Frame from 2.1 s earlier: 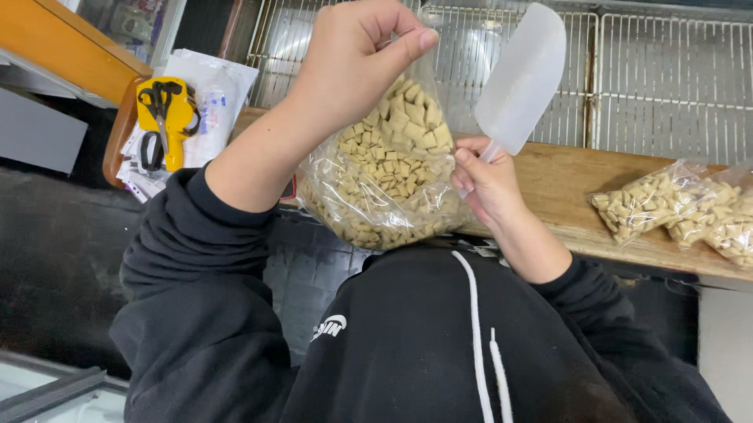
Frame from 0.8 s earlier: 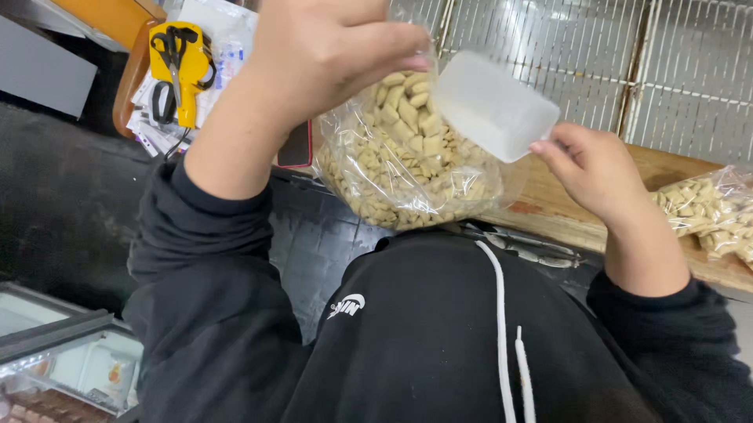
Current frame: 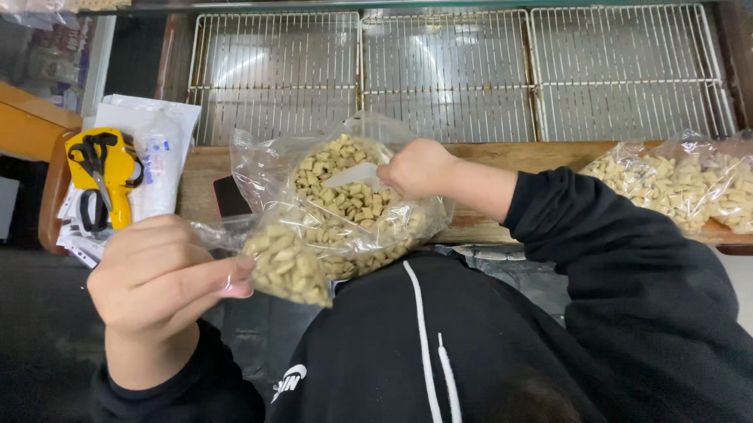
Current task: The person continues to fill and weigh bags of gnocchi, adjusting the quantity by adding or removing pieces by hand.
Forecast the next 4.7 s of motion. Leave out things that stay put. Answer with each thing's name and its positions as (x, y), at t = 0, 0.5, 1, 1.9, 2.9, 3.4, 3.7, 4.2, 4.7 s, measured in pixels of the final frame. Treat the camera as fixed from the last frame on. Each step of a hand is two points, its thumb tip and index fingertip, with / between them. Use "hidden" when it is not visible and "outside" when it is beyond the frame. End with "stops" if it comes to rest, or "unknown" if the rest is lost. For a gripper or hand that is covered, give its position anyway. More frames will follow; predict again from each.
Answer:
translucent white plastic scoop: (356, 177) (363, 186) (366, 194) (374, 203) (402, 157) (359, 173) (372, 150) (354, 162) (369, 183)
small clear bag of gnocchi: (282, 261) (299, 157) (301, 143) (314, 180) (342, 216) (333, 221) (327, 212) (307, 221) (297, 216)
left hand: (258, 281)/(247, 258) (261, 124)/(243, 92) (287, 91)/(263, 94) (308, 184)/(292, 175) (344, 215)/(330, 208) (347, 204)/(325, 201) (345, 205)/(314, 206) (311, 198)/(302, 194) (301, 194)/(285, 194)
right hand: (386, 181)/(400, 182) (386, 203)/(378, 180) (399, 194)/(391, 178) (412, 195)/(398, 186) (456, 142)/(437, 126) (443, 148)/(410, 149) (466, 123)/(432, 120) (396, 159)/(389, 160) (405, 172)/(403, 175)

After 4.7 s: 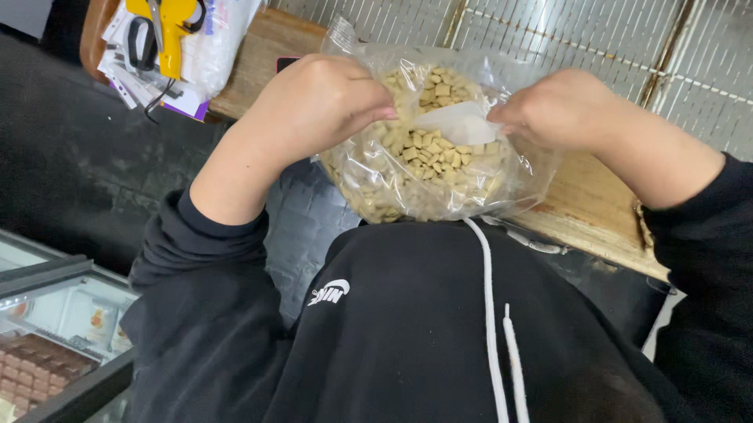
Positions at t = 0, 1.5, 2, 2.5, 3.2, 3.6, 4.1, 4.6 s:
translucent white plastic scoop: (456, 123) (536, 95) (481, 80) (481, 81) (572, 88) (608, 150) (748, 262) outside
small clear bag of gnocchi: (382, 139) (409, 122) (389, 144) (386, 133) (431, 109) (532, 38) outside hidden
left hand: (397, 114)/(379, 107) (398, 132)/(389, 123) (400, 139)/(385, 130) (391, 129)/(375, 117) (436, 26)/(403, 39) outside unknown
right hand: (504, 126)/(499, 128) (624, 99)/(614, 60) (565, 79)/(555, 48) (563, 85)/(551, 53) (646, 127)/(653, 97) (658, 200)/(668, 170) outside outside

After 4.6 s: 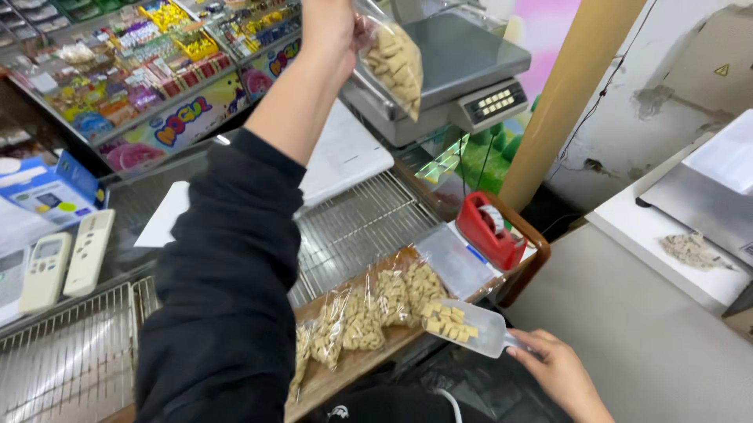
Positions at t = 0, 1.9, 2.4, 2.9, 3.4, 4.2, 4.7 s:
translucent white plastic scoop: (471, 328) (478, 290) (490, 299) (474, 293) (391, 298) (303, 368) (292, 380)
small clear bag of gnocchi: (392, 61) (433, 40) (428, 38) (338, 166) (187, 399) outside outside
left hand: outside (412, 146)/(410, 141) (386, 37)/(386, 46) (290, 154)/(302, 156) (197, 382)/(197, 376) (168, 392)/(165, 407) (176, 395)/(164, 418)
right hand: (511, 351)/(506, 335) (518, 304)/(512, 293) (530, 317)/(523, 305) (515, 307)/(508, 292) (432, 298)/(423, 284) (342, 369)/(334, 349) (328, 384)/(325, 362)

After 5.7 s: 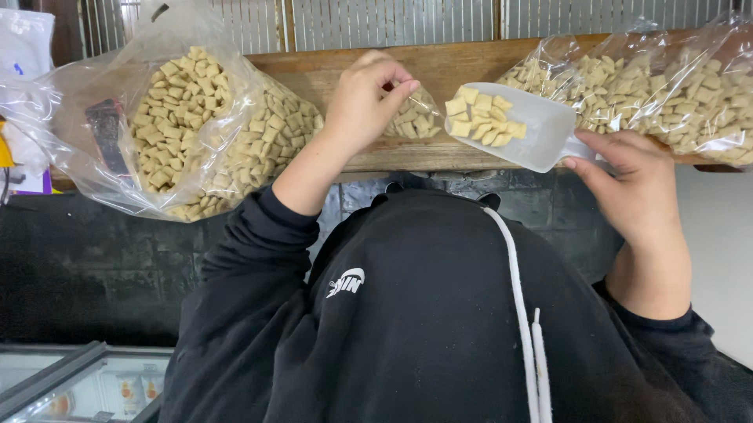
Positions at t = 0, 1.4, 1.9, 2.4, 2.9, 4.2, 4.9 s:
translucent white plastic scoop: (518, 127) (568, 135) (561, 126) (566, 121) (529, 127) (467, 111) (478, 115)
small clear bag of gnocchi: (413, 115) (443, 127) (451, 124) (434, 112) (432, 123) (393, 132) (396, 134)
left hand: (418, 84)/(411, 89) (440, 119)/(434, 128) (427, 101)/(416, 112) (409, 97)/(412, 107) (407, 123)/(407, 130) (402, 128)/(404, 128) (395, 127)/(393, 123)
right hand: (568, 161)/(577, 132) (609, 181)/(625, 154) (624, 168)/(638, 136) (626, 165)/(641, 132) (596, 158)/(601, 125) (532, 126)/(528, 93) (538, 143)/(537, 114)

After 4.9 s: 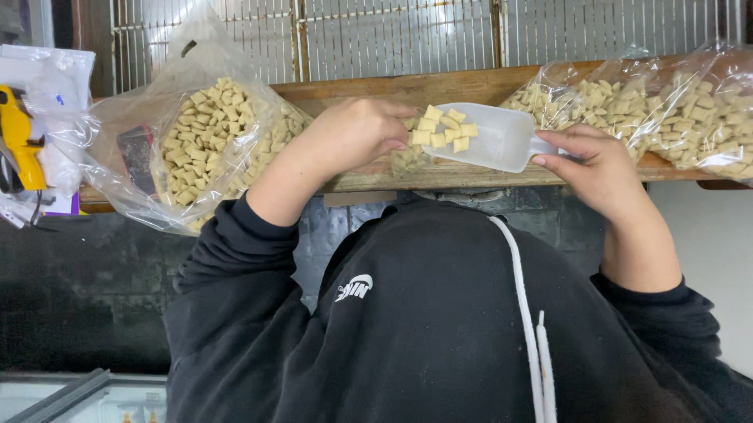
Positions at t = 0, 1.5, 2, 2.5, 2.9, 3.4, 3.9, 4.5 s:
translucent white plastic scoop: (482, 136) (602, 134) outside outside outside (752, 99) (724, 117) outside
small clear bag of gnocchi: (407, 153) (602, 56) outside hidden hidden hidden hidden hidden
left hand: (405, 147)/(402, 144) outside unknown
right hand: (540, 160)/(538, 135) (643, 180)/(655, 154) outside outside outside outside outside outside

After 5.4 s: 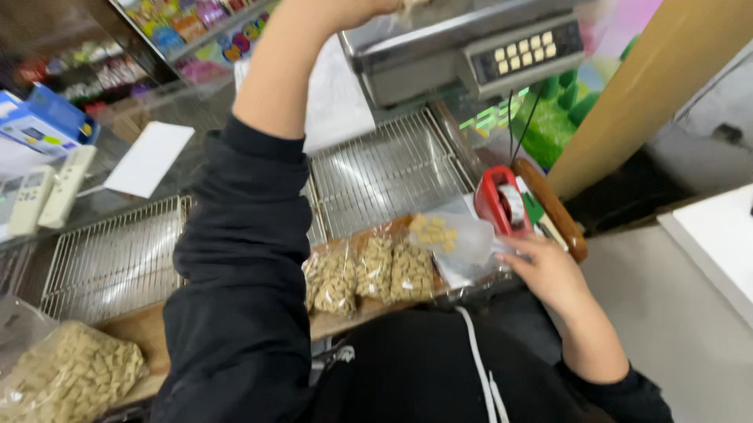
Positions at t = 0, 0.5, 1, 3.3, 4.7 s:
translucent white plastic scoop: (456, 237) (444, 234) (425, 251) (389, 258) (347, 319)
small clear bag of gnocchi: (414, 5) (414, 5) (414, 5) (222, 322) (243, 333)
right hand: (499, 260)/(496, 242) (476, 255)/(470, 237) (468, 271)/(464, 251) (433, 262)/(426, 244) (376, 349)/(380, 327)

